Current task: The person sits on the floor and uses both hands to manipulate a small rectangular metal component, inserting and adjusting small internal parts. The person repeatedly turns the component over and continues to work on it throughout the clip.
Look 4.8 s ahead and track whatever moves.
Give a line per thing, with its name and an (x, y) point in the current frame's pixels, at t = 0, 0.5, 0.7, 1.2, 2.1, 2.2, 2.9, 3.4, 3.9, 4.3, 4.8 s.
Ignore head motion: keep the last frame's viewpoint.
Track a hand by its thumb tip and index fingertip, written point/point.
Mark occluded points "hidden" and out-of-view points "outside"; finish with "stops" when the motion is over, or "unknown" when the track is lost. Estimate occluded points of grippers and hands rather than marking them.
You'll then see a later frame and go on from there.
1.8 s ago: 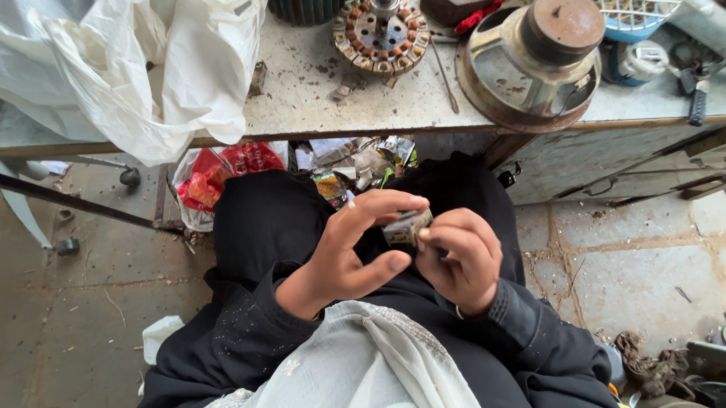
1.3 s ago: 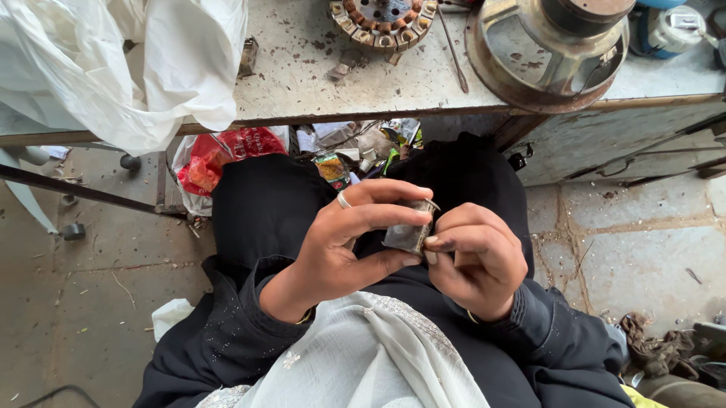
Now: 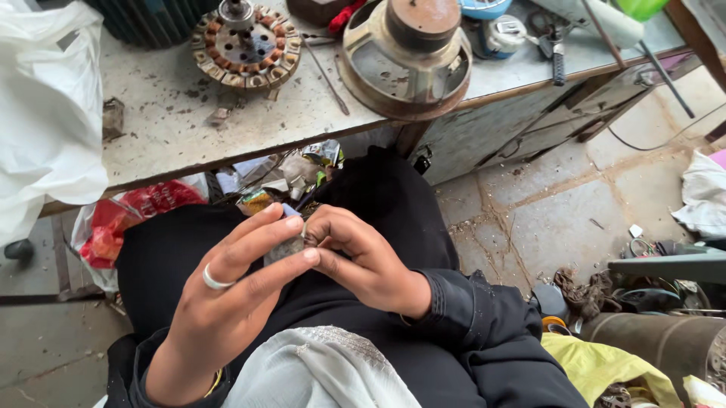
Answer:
small rectangular metal component: (288, 240) (318, 239) (325, 240) (340, 245) (342, 260) (337, 261) (329, 251) (322, 242) (349, 244) (359, 246) (351, 237)
left hand: (295, 269)/(311, 251) (324, 270)/(340, 251) (330, 269)/(343, 244) (345, 269)/(340, 228) (352, 288)/(344, 238) (342, 286)/(341, 244) (309, 246)/(339, 246) (329, 243)/(334, 231) (343, 243)/(355, 237) (355, 237)/(368, 241) (352, 235)/(353, 234)
right hand: (311, 256)/(311, 250) (337, 260)/(339, 252) (342, 262)/(346, 253) (361, 257)/(366, 248) (363, 253)/(366, 242) (365, 258)/(364, 248) (359, 254)/(365, 244) (352, 250)/(354, 239) (369, 260)/(376, 251) (376, 254)/(385, 249) (376, 245)/(381, 241)

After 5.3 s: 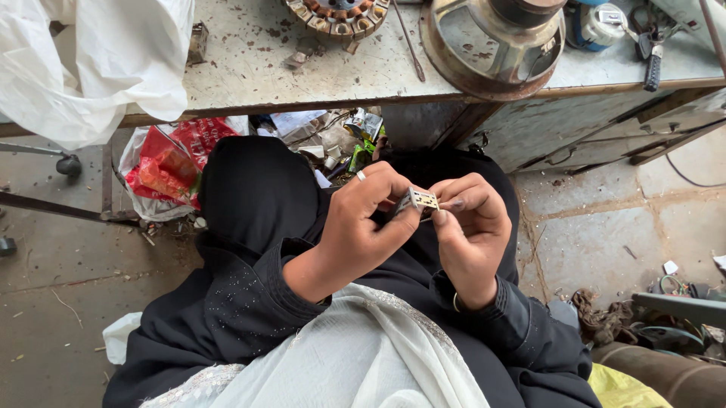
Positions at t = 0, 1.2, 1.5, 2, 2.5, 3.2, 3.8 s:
small rectangular metal component: (416, 204) (402, 208) (404, 224) (404, 236) (421, 221) (433, 225) (442, 241)
left hand: (417, 203)/(414, 197) (414, 212)/(416, 188) (420, 215)/(423, 203) (407, 230)/(432, 224) (434, 260)/(448, 206) (434, 267)/(446, 199) (434, 281)/(457, 208)
right hand: (436, 209)/(450, 209) (447, 211)/(447, 195) (436, 216)/(447, 204) (438, 234)/(451, 232) (460, 226)/(459, 217) (453, 236)/(468, 230) (457, 248)/(457, 239)

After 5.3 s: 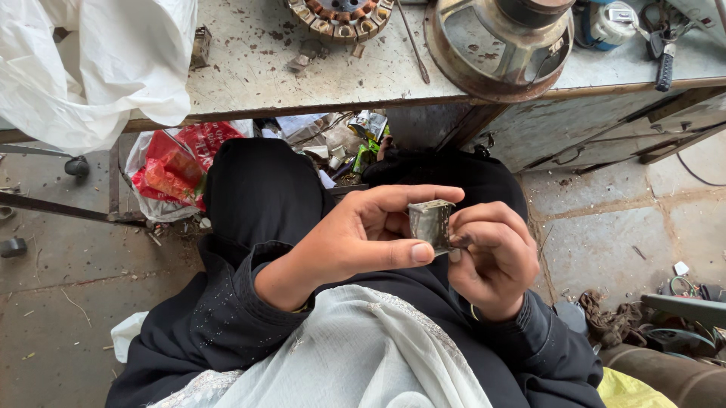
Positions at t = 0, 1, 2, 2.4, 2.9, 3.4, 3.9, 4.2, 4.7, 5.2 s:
small rectangular metal component: (431, 226) (398, 212) (387, 172) (383, 179) (390, 199) (382, 209) (379, 210) (376, 204) (372, 177) hidden
left hand: (428, 254)/(455, 197) (414, 254)/(423, 200) (400, 210)/(400, 158) (392, 207)/(391, 147) (381, 237)/(379, 161) (361, 242)/(373, 189) (368, 237)/(380, 190) (370, 229)/(379, 177) (355, 202)/(355, 150) (359, 201)/(358, 147)
right hand: (453, 242)/(459, 233) (429, 224)/(425, 218) outside (452, 122)/(448, 98) (417, 215)/(416, 167) (408, 223)/(401, 177) (400, 221)/(385, 181) (399, 203)/(374, 178) (380, 186)/(370, 176) (445, 90)/(443, 91)

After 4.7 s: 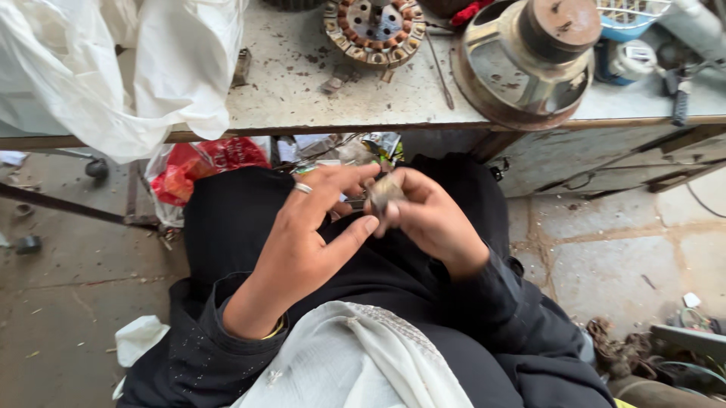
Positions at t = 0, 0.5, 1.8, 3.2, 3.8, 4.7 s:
small rectangular metal component: (242, 67) (242, 67) (242, 67) (249, 74) (359, 173) (377, 199)
left hand: (369, 220)/(371, 170) (373, 220)/(375, 169) (324, 204)/(314, 153) (261, 143)/(200, 87) (347, 199)/(355, 150) (371, 220)/(377, 172)
right hand: (392, 204)/(382, 193) (456, 109)/(454, 110) (407, 125)/(411, 119) (248, 97)/(241, 69) (361, 201)/(360, 183) (393, 215)/(390, 201)

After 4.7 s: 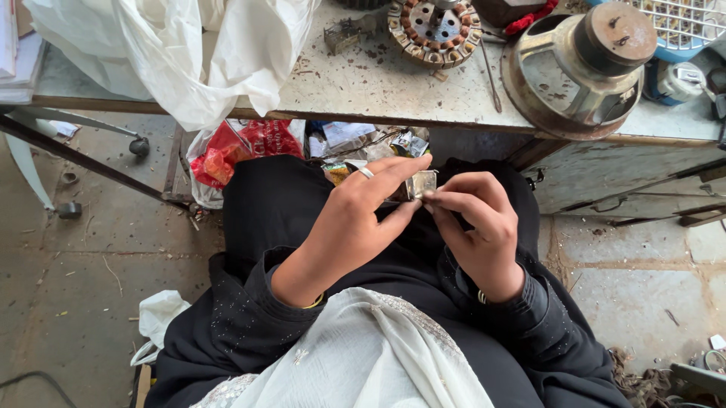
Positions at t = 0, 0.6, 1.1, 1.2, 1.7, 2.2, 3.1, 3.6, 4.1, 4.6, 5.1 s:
small rectangular metal component: (420, 186) (423, 187) (419, 188) (418, 187) (417, 193) (428, 207) (433, 198) (440, 197) (459, 214) (443, 212) (444, 197)
left hand: (412, 203)/(426, 158) (422, 207)/(427, 159) (419, 203)/(415, 171) (419, 204)/(413, 173) (419, 209)/(411, 182) (422, 224)/(423, 191) (417, 219)/(429, 187) (424, 226)/(428, 182) (426, 234)/(436, 205) (410, 212)/(423, 192) (422, 219)/(436, 181)
right hand: (431, 204)/(431, 189) (419, 219)/(444, 185) (428, 201)/(438, 194) (429, 199)/(439, 190) (429, 201)/(436, 186) (442, 209)/(445, 199) (447, 216)/(441, 202) (435, 227)/(441, 214) (456, 214)/(464, 209) (451, 210)/(456, 194) (448, 209)/(459, 188)

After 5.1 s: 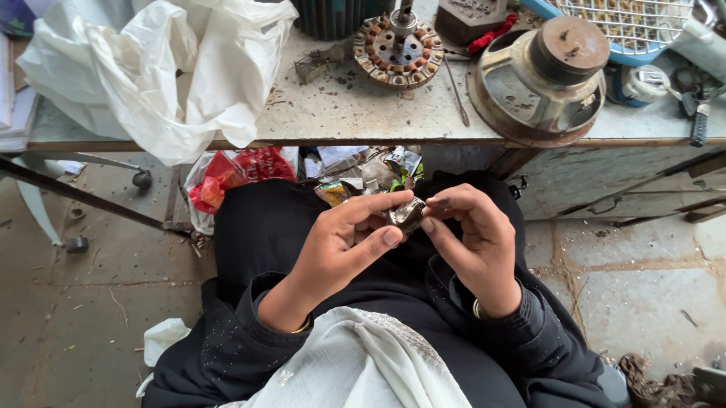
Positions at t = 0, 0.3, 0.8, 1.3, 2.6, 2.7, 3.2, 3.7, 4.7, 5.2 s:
small rectangular metal component: (406, 213) (401, 216) (389, 220) (385, 214) (417, 228) (417, 228) (411, 217) (417, 222) (401, 231) (404, 234)
left hand: (397, 233)/(409, 197) (393, 244)/(399, 207) (376, 244)/(381, 197) (376, 244)/(382, 193) (400, 244)/(415, 202) (402, 244)/(416, 202) (396, 240)/(400, 215) (396, 230)/(408, 206) (401, 234)/(404, 220) (401, 237)/(405, 222)
right hand: (426, 222)/(433, 202) (419, 215)/(424, 202) (410, 221)/(409, 208) (413, 205)/(413, 186) (449, 214)/(451, 208) (452, 214)/(453, 208) (440, 220)/(434, 203) (444, 216)/(438, 204) (429, 230)/(432, 220) (430, 228)/(442, 223)

